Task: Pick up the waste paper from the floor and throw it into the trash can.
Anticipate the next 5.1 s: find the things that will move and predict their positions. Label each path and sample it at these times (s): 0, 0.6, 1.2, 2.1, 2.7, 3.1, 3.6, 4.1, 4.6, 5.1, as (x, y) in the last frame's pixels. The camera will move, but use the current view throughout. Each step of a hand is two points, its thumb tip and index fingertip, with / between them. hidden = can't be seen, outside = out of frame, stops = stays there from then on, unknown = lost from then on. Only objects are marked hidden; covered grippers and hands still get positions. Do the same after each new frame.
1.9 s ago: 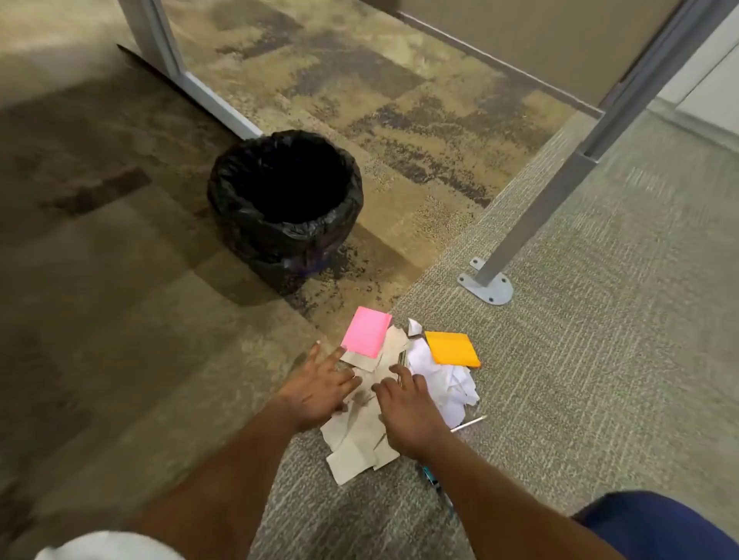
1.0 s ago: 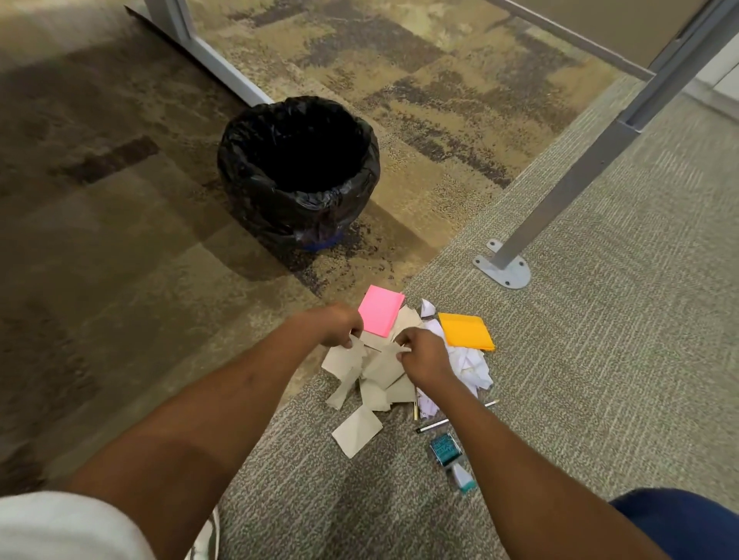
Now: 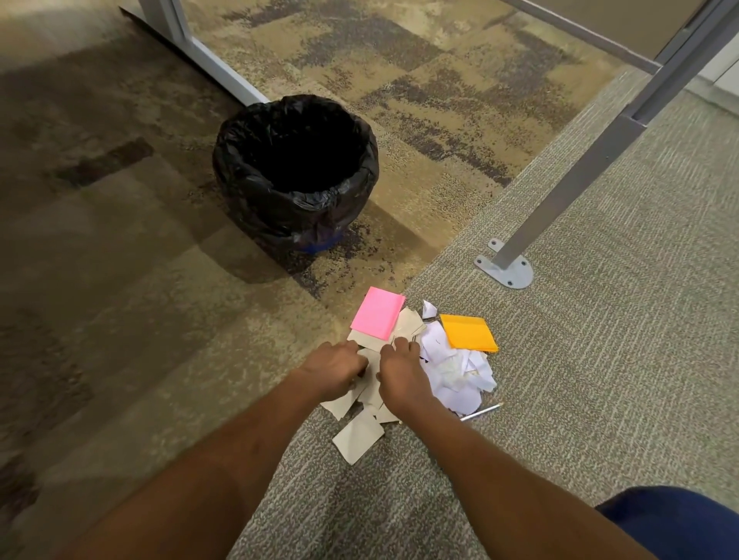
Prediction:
bunch of brown paper scraps: (369, 381) (380, 378) (405, 367) (406, 374) (402, 371) (410, 373) (389, 300) (347, 134) (315, 137) (318, 161)
left hand: (348, 375)/(358, 368) (349, 379)/(357, 352) (373, 368)/(384, 358) (380, 389)/(392, 374) (384, 381)/(399, 337) (401, 370)/(408, 348) (377, 273)/(380, 254) (326, 90)/(301, 71) (300, 114)/(273, 104) (338, 131)/(327, 126)
right hand: (388, 371)/(386, 357) (400, 361)/(395, 362) (430, 352)/(434, 352) (432, 359)/(422, 344) (426, 363)/(411, 351) (426, 372)/(420, 352) (430, 305)/(416, 283) (364, 127)/(379, 100) (327, 102)/(329, 107) (358, 156)/(362, 155)

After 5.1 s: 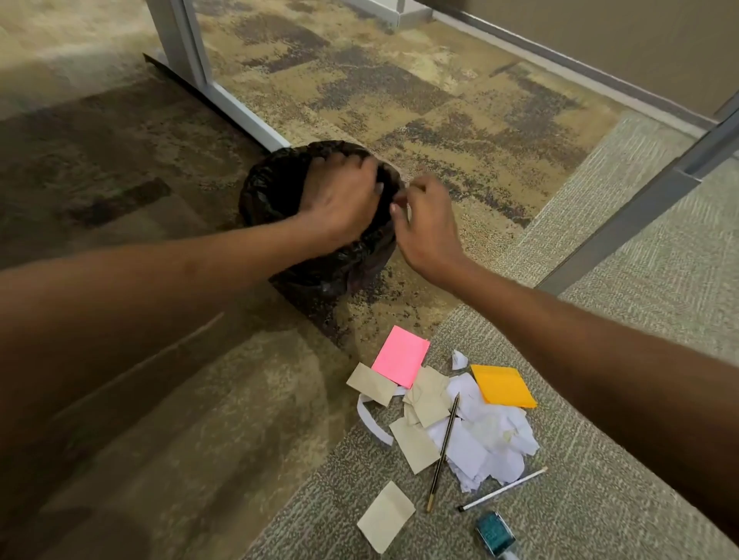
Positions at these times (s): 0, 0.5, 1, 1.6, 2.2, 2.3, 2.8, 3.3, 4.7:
bunch of brown paper scraps: (346, 207) (348, 229) stops
bunch of white and brown paper scraps: (476, 433) (476, 433) (464, 445) (457, 453) (454, 458) (452, 459) (451, 466) (447, 455) (471, 454)
left hand: (376, 180)/(363, 174) (382, 401)/(379, 357) (363, 405)/(374, 380) (372, 421)/(386, 413) (395, 490)/(395, 464) (399, 492)/(390, 477) (413, 525)/(396, 493) (391, 533)/(387, 479) (381, 511)/(400, 469)
right hand: (395, 205)/(398, 204) (422, 382)/(430, 358) (417, 423)/(425, 381) (441, 431)/(441, 414) (435, 441)/(426, 421) (433, 446)/(422, 424) (436, 462)/(414, 416) (425, 437)/(419, 401) (461, 416)/(466, 381)

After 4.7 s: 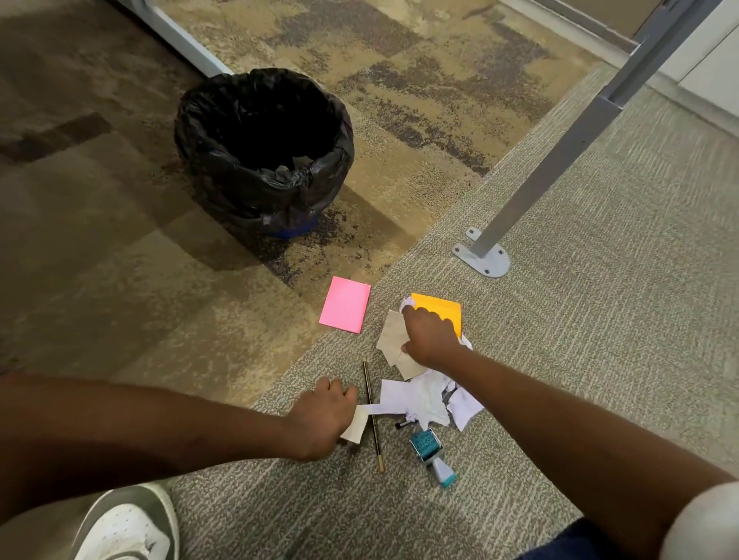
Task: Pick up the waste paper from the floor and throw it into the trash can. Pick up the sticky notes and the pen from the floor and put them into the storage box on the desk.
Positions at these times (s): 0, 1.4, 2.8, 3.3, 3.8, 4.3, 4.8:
bunch of white and brown paper scraps: (410, 379) (444, 361) (340, 132) (280, 111) (271, 163) stops
white paper slip: hidden hidden (282, 318) (282, 318) (282, 318) (291, 319) (302, 322)
left hand: (323, 428)/(343, 393) (408, 402)/(426, 381) (308, 156)/(306, 110) (268, 102)/(239, 62) (288, 137)/(268, 96) (281, 334)/(284, 308) (277, 337)/(284, 326)
right hand: (404, 347)/(410, 316) (449, 342)/(458, 323) (347, 107)/(362, 92) (295, 80)/(314, 82) (305, 113)/(304, 118) (417, 306)/(410, 296) (416, 334)/(440, 336)

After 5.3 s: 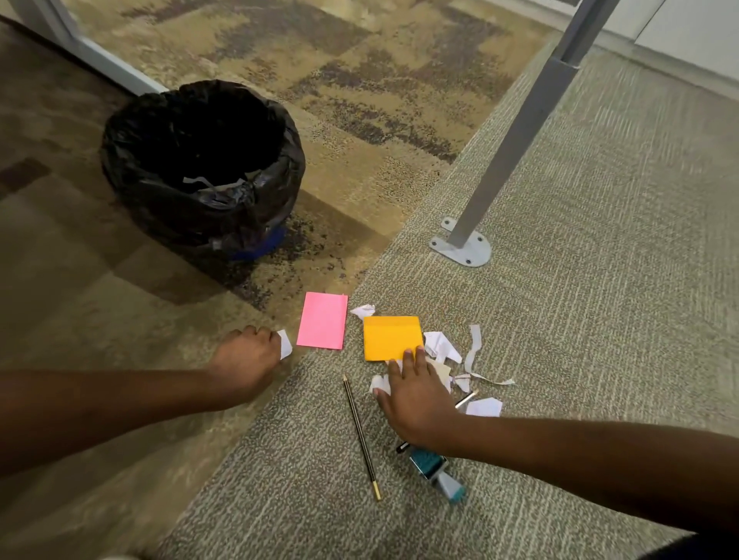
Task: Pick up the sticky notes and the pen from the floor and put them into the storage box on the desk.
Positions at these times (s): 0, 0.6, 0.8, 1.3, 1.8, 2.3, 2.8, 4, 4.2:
pink sticky note pad: (322, 320) (319, 323) (340, 320) (349, 341) stops
orange sticky note pad: (393, 337) (368, 361) stops
small bunch of white and brown paper scraps: (442, 364) (417, 369) (419, 377) (426, 380) (426, 376) (426, 375) (460, 330) (443, 388) (443, 389)
white paper slip: (283, 344) (292, 349) (324, 349) (343, 322) hidden hidden hidden hidden hidden
left hand: (262, 363)/(265, 347) (262, 362)/(266, 347) (305, 343)/(307, 335) (314, 321)/(320, 312) (375, 315)/(369, 310) (378, 319)/(362, 319) (375, 311)/(369, 312) (400, 407)/(406, 385) (399, 399)/(413, 378)
right hand: (376, 388)/(394, 357) (400, 396)/(400, 371) (412, 382)/(422, 371) (434, 341)/(437, 322) (425, 366)/(402, 315) (420, 361)/(411, 329) (460, 319)/(464, 311) (451, 378)/(455, 336) (451, 373)/(453, 347)

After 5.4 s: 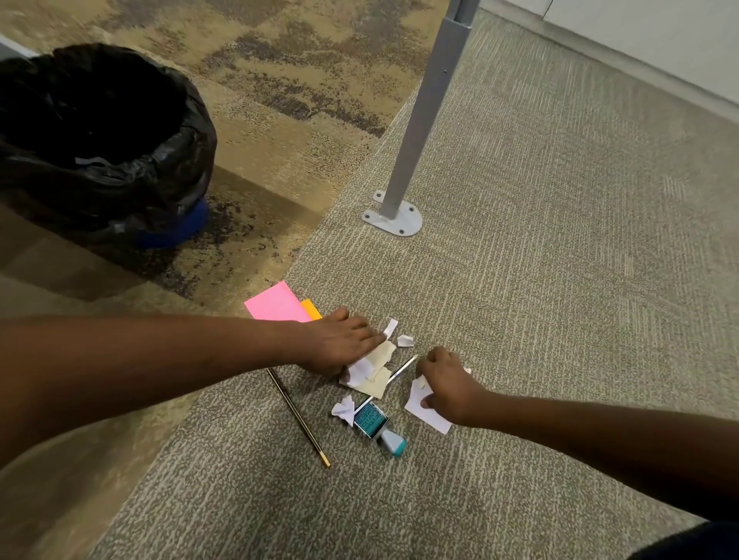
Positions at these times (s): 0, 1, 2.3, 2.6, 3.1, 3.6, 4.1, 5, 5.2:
small bunch of white and brown paper scraps: (395, 378) (383, 359) (345, 297) (242, 201) (49, 40) (104, 117) (117, 159) stops
left hand: (354, 368)/(386, 328) (354, 375)/(365, 340) (334, 300)/(332, 277) (228, 199)/(218, 172) (46, 29)/(8, 3) (79, 114)/(63, 98) (229, 152)/(224, 121) (348, 415)/(336, 404) (346, 377)/(338, 368)
right hand: (422, 403)/(421, 373) (391, 347)/(389, 328) (356, 288)/(354, 276) (257, 189)/(252, 172) (48, 14)/outside (79, 69)/(64, 70) (248, 163)/(241, 133) (359, 406)/(368, 382) (339, 387)/(348, 359)

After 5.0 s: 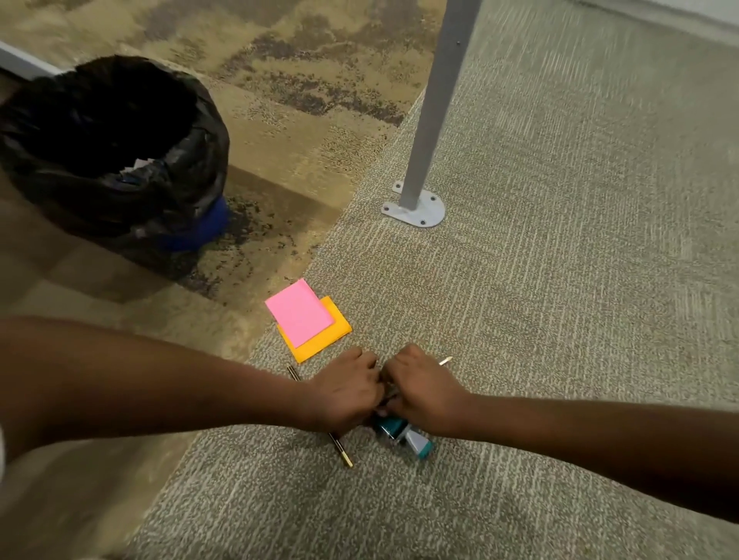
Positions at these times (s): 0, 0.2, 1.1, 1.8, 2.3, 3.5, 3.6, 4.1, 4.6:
pink sticky note pad: (299, 312) (299, 312) (299, 312) (299, 312) (299, 312) (326, 316) (328, 321) (318, 332) (328, 324)
black and gold pencil: (335, 439) (335, 439) (335, 439) (335, 439) (335, 439) (339, 365) (341, 362) (319, 381) (397, 374)
silver pen: (443, 363) (443, 363) (443, 363) (443, 363) (443, 363) (443, 363) (443, 363) (443, 363) (404, 394)
left hand: (369, 414)/(358, 403) (366, 375)/(358, 366) (113, 103)/(107, 77) (238, 205)/(240, 176) (306, 327)/(292, 283) (324, 336)/(337, 274) (324, 345)/(342, 282) (305, 347)/(341, 301) (330, 326)/(327, 285)
right hand: (380, 405)/(389, 381) (359, 386)/(368, 357) (117, 87)/(122, 84) (266, 198)/(265, 173) (327, 384)/(332, 366) (357, 383)/(359, 361) (352, 374)/(359, 358) (357, 360)/(356, 361) (423, 354)/(426, 356)

